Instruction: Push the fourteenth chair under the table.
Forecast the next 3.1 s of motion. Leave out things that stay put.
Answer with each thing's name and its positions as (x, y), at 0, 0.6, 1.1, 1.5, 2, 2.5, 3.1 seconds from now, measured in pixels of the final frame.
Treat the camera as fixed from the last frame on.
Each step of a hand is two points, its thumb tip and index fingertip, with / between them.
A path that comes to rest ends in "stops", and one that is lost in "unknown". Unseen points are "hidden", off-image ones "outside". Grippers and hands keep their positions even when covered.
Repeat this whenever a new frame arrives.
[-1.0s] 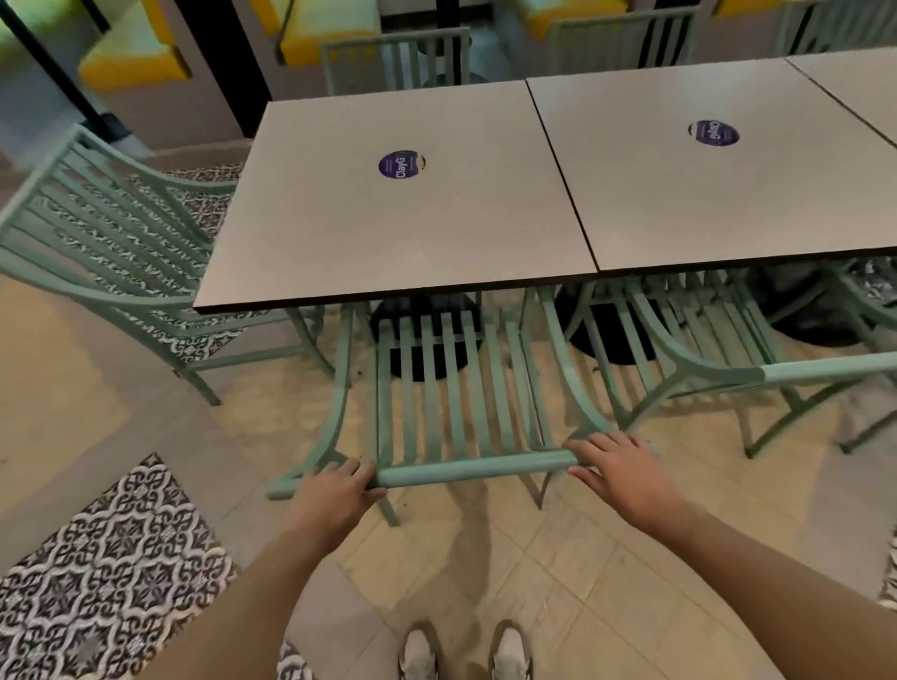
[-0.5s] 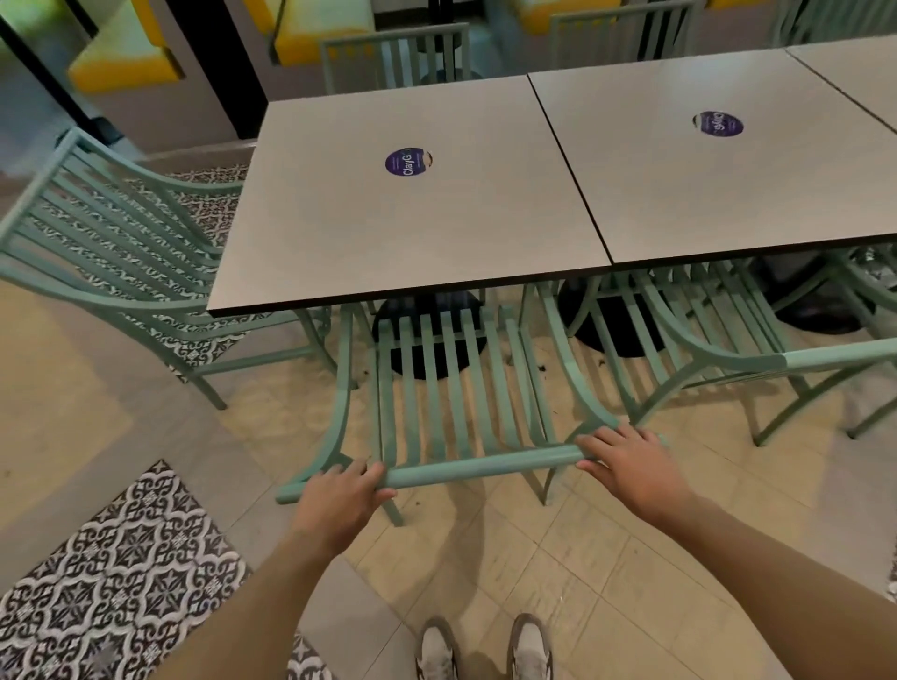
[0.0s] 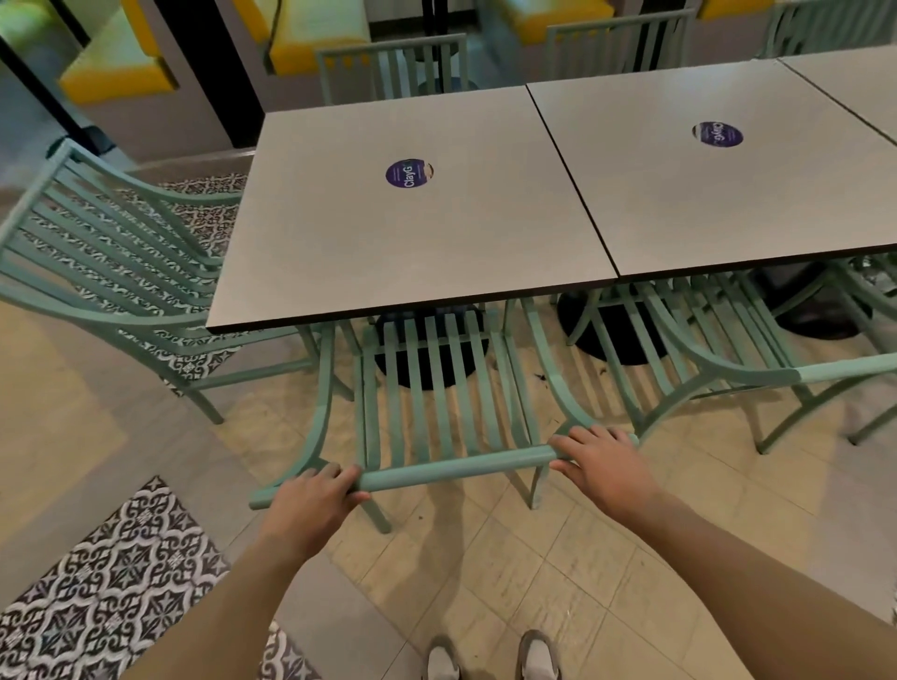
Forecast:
mint green slatted armchair: (437, 411) (419, 389) (420, 376) stops
left hand: (368, 489)/(357, 477) (353, 455)/(342, 445) (355, 435)/(346, 427) (356, 427)/(347, 420) (275, 421)/(266, 425) (280, 426)/(277, 431) (275, 430)/(273, 432)
right hand: (554, 459)/(554, 449) (533, 435)/(534, 419) (528, 414)/(528, 401) (526, 403)/(526, 388) (570, 382)/(590, 385) (576, 380)/(599, 381) (573, 386)/(591, 387)

